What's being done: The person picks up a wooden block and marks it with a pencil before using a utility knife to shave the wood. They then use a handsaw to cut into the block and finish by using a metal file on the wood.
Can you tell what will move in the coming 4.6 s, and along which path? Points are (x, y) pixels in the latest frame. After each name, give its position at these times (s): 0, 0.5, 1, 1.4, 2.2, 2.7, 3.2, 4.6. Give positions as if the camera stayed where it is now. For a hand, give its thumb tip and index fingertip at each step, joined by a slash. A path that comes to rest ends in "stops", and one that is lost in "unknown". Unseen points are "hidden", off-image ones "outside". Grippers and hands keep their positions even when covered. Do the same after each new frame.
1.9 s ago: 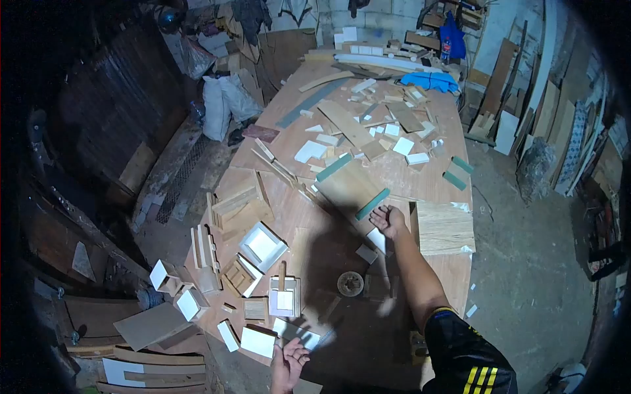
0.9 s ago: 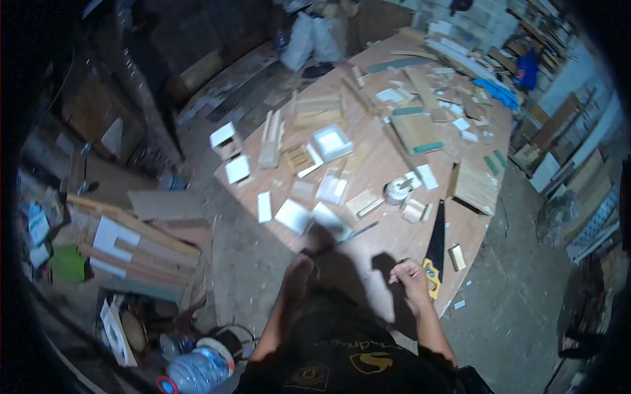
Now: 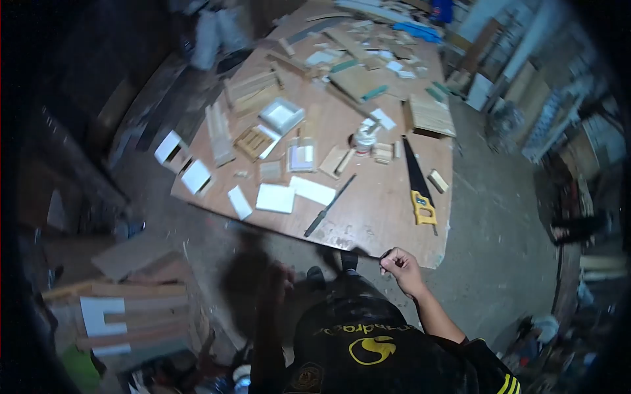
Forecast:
left hand: (282, 265)/(287, 279) (395, 261)/(389, 265) (451, 293)/(445, 296) (524, 316)/(518, 320) (557, 260)/(555, 263) (552, 222)/(550, 224) (555, 194)/(553, 196) (495, 83)/(495, 85)
right hand: (381, 261)/(386, 264) (411, 291)/(407, 292) (456, 306)/(455, 307) (521, 326)/(516, 329) (555, 267)/(553, 269) (554, 234)/(556, 235) (562, 194)/(563, 195) (495, 78)/(495, 77)

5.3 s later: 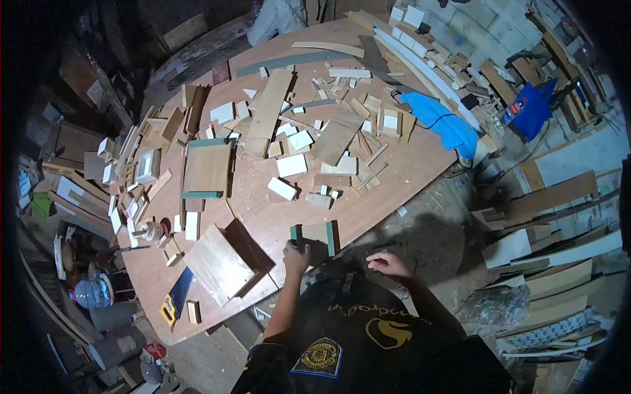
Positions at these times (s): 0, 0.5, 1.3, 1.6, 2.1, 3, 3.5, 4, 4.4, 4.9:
small wooden tray with green sides: (314, 239) (328, 225) stops
long thin plywood board: (270, 106) (270, 106) (267, 107) (278, 120) (278, 119) (426, 238) (399, 265) (430, 293) (413, 296) (410, 304)
square wooden block: (257, 147) (257, 147) (260, 145) (275, 167) (274, 188) (338, 203) (351, 222) (428, 271) (418, 283) (384, 283)
left hand: (308, 246)/(289, 240) (285, 205)/(284, 205) (270, 150)/(248, 141) (275, 172)/(267, 168) (273, 192)/(274, 176) (316, 190)/(330, 193) (342, 226)/(347, 188) (424, 310)/(411, 226) (430, 310)/(406, 250) (394, 301)/(379, 253)
right hand: (371, 263)/(367, 259) (360, 232)/(362, 228) (371, 234)/(373, 229) (349, 216)/(349, 212) (308, 183)/(310, 169) (368, 225)/(366, 213) (382, 227)/(378, 220) (470, 332)/(492, 302) (416, 325)/(433, 293) (416, 327)/(420, 302)

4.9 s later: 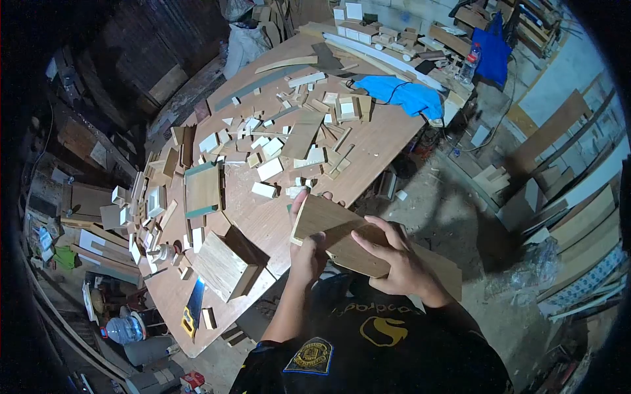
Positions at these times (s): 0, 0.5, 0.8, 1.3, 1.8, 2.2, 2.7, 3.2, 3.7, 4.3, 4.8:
long thin plywood board: (372, 253) (370, 267) (370, 272) (376, 274) (383, 281) (393, 282) (392, 276) (387, 279) (375, 259) (432, 286) (374, 261)
square wooden block: (314, 222) (329, 229) (326, 231) (325, 231) (331, 236) (343, 229) (357, 234) (359, 233) (358, 211) (380, 250) (354, 214)
left hand: (321, 233)/(306, 197) (334, 241)/(324, 202) (331, 243)/(325, 207) (334, 238)/(327, 212) (340, 237)/(334, 221) (351, 227)/(344, 216) (366, 232)/(359, 220) (368, 238)/(362, 234) (359, 226)/(370, 194) (386, 277)/(397, 237) (327, 187)/(351, 181)
right hand: (376, 272)/(357, 235) (375, 287)/(364, 248) (372, 292)/(364, 261) (374, 293)/(363, 273) (381, 288)/(366, 265) (381, 284)/(370, 268) (387, 282)/(378, 270) (380, 283)/(375, 271) (379, 273)/(376, 239) (368, 281)/(367, 261) (378, 272)/(375, 236)

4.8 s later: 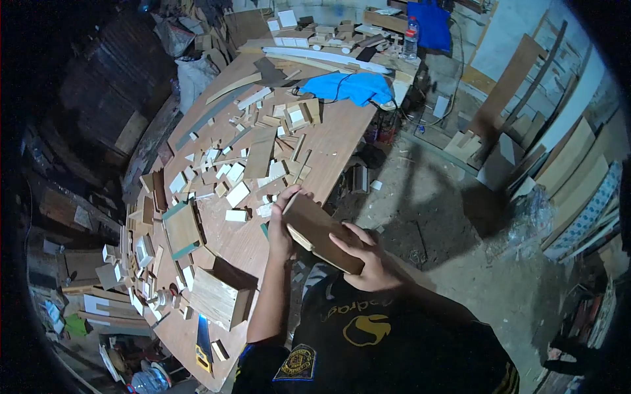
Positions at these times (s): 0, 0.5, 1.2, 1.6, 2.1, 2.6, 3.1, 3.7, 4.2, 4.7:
long thin plywood board: (351, 259) (388, 217) (382, 227) (370, 226) (359, 219) (336, 131) (324, 152) stops
square wooden block: (308, 221) (290, 229) (267, 223) (260, 223) (252, 226) (218, 223) (226, 215) (252, 233) (247, 237) (246, 229)
yellow sandpaper sheet: (314, 110) (314, 110) (314, 110) (314, 110) (314, 110) (314, 110) (314, 110) (314, 110) (307, 101) (325, 96)
left hand: (273, 201)/(299, 189) (246, 221)/(274, 204) (233, 230)/(258, 210) (222, 233)/(257, 212) (231, 224)/(254, 218) (206, 225)/(216, 220) (213, 218)/(222, 216) (242, 237)/(245, 236) (236, 242)/(243, 243) (236, 230)/(241, 233)
right hand: (350, 270)/(334, 236) (390, 238)/(387, 197) (378, 240)/(379, 205) (367, 237)/(364, 204) (342, 202)/(344, 175) (370, 129)/(374, 131) (355, 142)/(357, 146) (322, 126)/(328, 123) (316, 103)/(319, 104) (337, 95)/(339, 95)

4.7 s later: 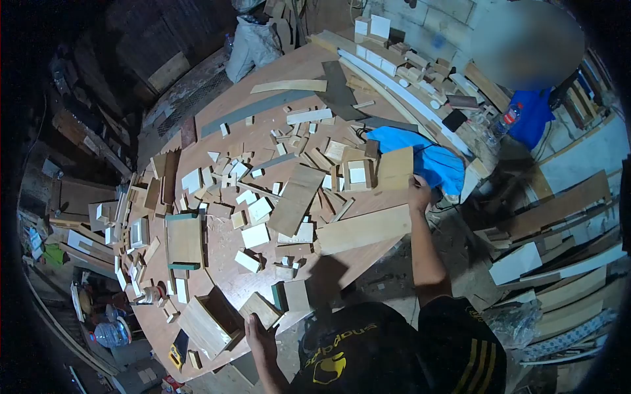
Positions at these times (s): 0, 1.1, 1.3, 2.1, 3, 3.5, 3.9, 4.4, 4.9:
square wooden block: (259, 312) (266, 353) (256, 374) outside outside outside outside outside outside
yellow sandpaper sheet: (395, 169) (282, 248) (272, 293) outside outside outside outside (172, 375) (150, 333)
left hand: (249, 318)/(252, 308) (259, 359)/(263, 352) (250, 381)/(253, 369) outside outside outside outside outside outside
right hand: (410, 176)/(412, 176) (307, 255)/(304, 257) (292, 305)/(287, 297) outside outside outside outside (173, 386)/(174, 385) (160, 357)/(160, 354)

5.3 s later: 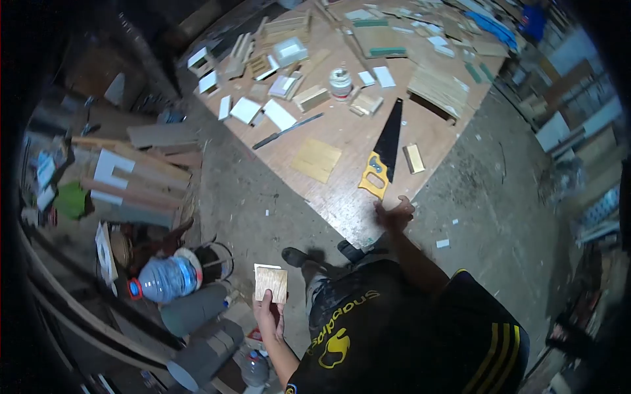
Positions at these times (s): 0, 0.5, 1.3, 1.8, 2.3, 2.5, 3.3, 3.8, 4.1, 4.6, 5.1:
square wooden block: (270, 284) (235, 219) (270, 179) (243, 164) (244, 146) (239, 138) (252, 140) (243, 142) (242, 141) (244, 141) (240, 145)
flat metal knife blade: (386, 212) (390, 214) (342, 194) (316, 162) (259, 161) (253, 153) (266, 150) (271, 151) stops
left hand: (268, 292)/(266, 286) (228, 225)/(229, 217) (256, 184)/(266, 167) (227, 163)/(243, 148) (223, 133)/(242, 127) (217, 128)/(237, 122) (229, 127)/(249, 120) (225, 136)/(225, 130) (224, 139)/(215, 127) (226, 141)/(217, 129) (226, 150)/(209, 137)
right hand: (377, 206)/(402, 197) (386, 220)/(403, 219) (335, 211)/(346, 200) (314, 176)/(322, 158) (275, 167)/(273, 158) (268, 159)/(267, 147) (284, 154)/(272, 148) (291, 157)/(274, 150) (295, 154)/(276, 147) (299, 147)/(286, 147) (295, 146)/(289, 150)

